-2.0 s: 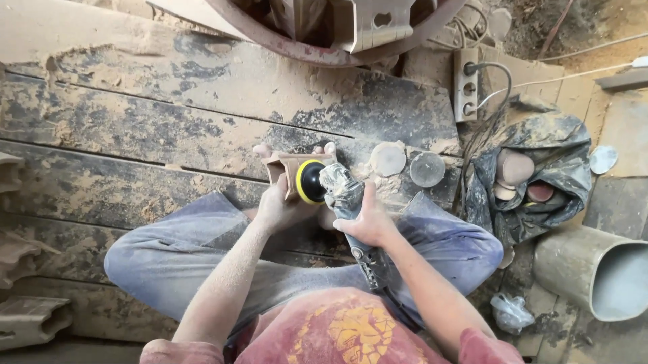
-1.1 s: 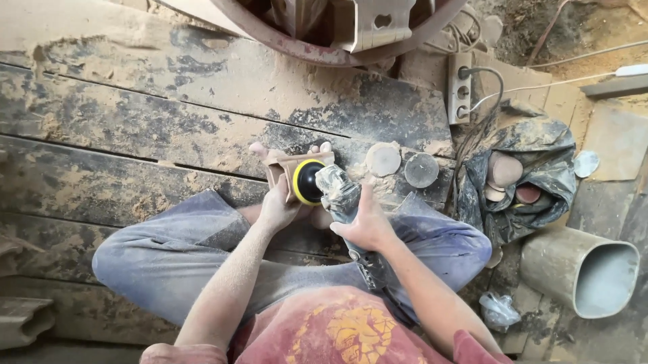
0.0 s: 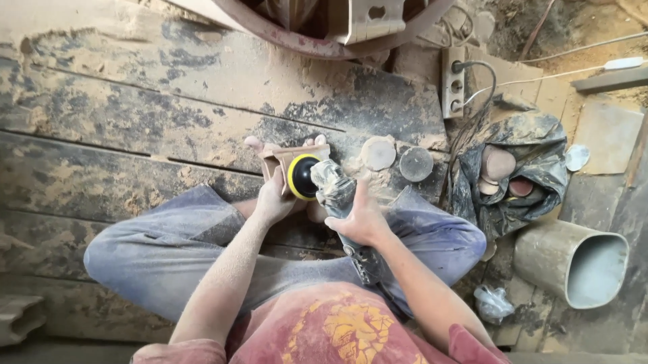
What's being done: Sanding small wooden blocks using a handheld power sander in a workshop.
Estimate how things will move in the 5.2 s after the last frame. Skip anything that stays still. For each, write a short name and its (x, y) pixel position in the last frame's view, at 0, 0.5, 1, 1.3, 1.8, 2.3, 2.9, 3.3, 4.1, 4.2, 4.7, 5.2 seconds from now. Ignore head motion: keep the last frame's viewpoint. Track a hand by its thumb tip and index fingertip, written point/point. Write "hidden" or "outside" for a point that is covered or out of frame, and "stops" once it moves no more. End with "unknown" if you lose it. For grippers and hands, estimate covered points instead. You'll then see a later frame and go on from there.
handheld power sander with yellow-rimmed pad: (339, 202) (352, 200) (341, 204) (346, 202) (350, 205) (345, 203) (340, 204) (352, 204) (360, 201) (362, 201) (361, 197) (443, 223)
hollow wooden block with cutout: (288, 167) (292, 167) (288, 170) (289, 167) (293, 168) (288, 167) (287, 169) (291, 165) (297, 166) (297, 168) (295, 166) (300, 168)
right hand: (325, 219)/(353, 178) (335, 215)/(367, 179) (326, 222)/(355, 183) (330, 220)/(360, 182) (332, 219)/(363, 181) (330, 219)/(359, 186) (325, 223)/(354, 186) (334, 215)/(364, 181) (341, 213)/(371, 180) (342, 213)/(373, 179) (340, 209)/(373, 172) (415, 234)/(465, 203)

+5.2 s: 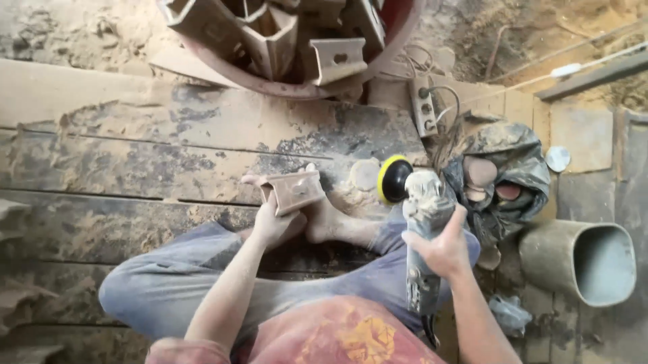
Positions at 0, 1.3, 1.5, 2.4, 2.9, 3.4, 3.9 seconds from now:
handheld power sander with yellow-rimmed pad: (425, 222) (331, 215) (338, 211) (367, 212) (386, 224) (396, 227) (403, 229)
hollow wooden block with cutout: (294, 191) (282, 184) (283, 185) (293, 186) (277, 201) (286, 230) (312, 275)
left hand: (301, 211)/(285, 197) (304, 209)/(289, 202) (305, 208)/(289, 201) (304, 208)/(286, 198) (293, 221)/(294, 194) (301, 242)/(293, 204) (304, 260)/(307, 251)
right hand: (400, 235)/(443, 202) (319, 233)/(340, 197) (322, 228)/(345, 195) (350, 224)/(378, 198) (368, 238)/(400, 213) (373, 239)/(410, 215) (382, 240)/(420, 218)

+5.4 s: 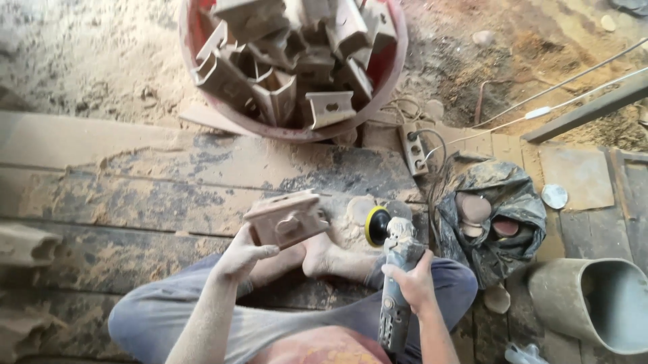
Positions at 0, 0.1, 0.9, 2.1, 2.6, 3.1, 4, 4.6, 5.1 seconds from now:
handheld power sander with yellow-rimmed pad: (401, 261) (403, 256) (392, 238) (290, 233) (356, 229) (348, 236) (377, 244) (355, 241) (316, 245)
hollow wooden block with cutout: (288, 219) (280, 208) (320, 74) (322, 83) stops
hollow wooden block with cutout: (25, 246) (25, 246) (25, 246) (25, 246) (33, 240) (65, 261) (277, 227) (282, 234) (271, 237)
left hand: (282, 248)/(280, 215) (282, 217)/(280, 201) (322, 95)/(315, 82) (62, 269)/(28, 273) (47, 238)/(0, 226) (79, 245)/(30, 260) (279, 229)/(259, 208) (294, 252)/(281, 244) (295, 250)/(285, 248)
right hand: (386, 267)/(411, 253) (389, 264)/(413, 249) (380, 248)/(397, 236) (225, 237)/(247, 231) (345, 257)/(371, 223) (333, 258)/(362, 222) (357, 258)/(384, 234) (342, 255)/(364, 225) (306, 264)/(321, 228)

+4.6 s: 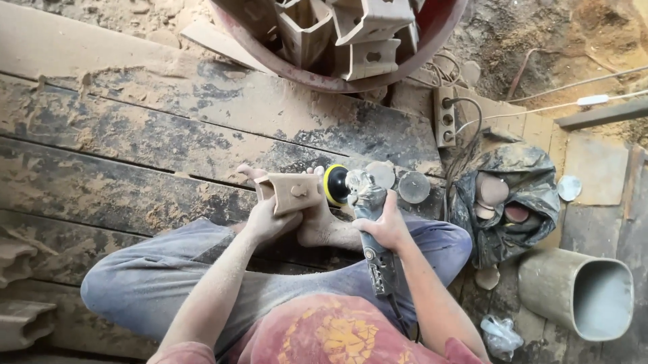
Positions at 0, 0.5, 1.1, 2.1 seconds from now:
handheld power sander with yellow-rimmed pad: (370, 210) (329, 210) (345, 213) (347, 209)
right hand: (354, 224)/(380, 195) (317, 230)/(336, 192) (331, 222)/(356, 191) (331, 219)/(357, 191)

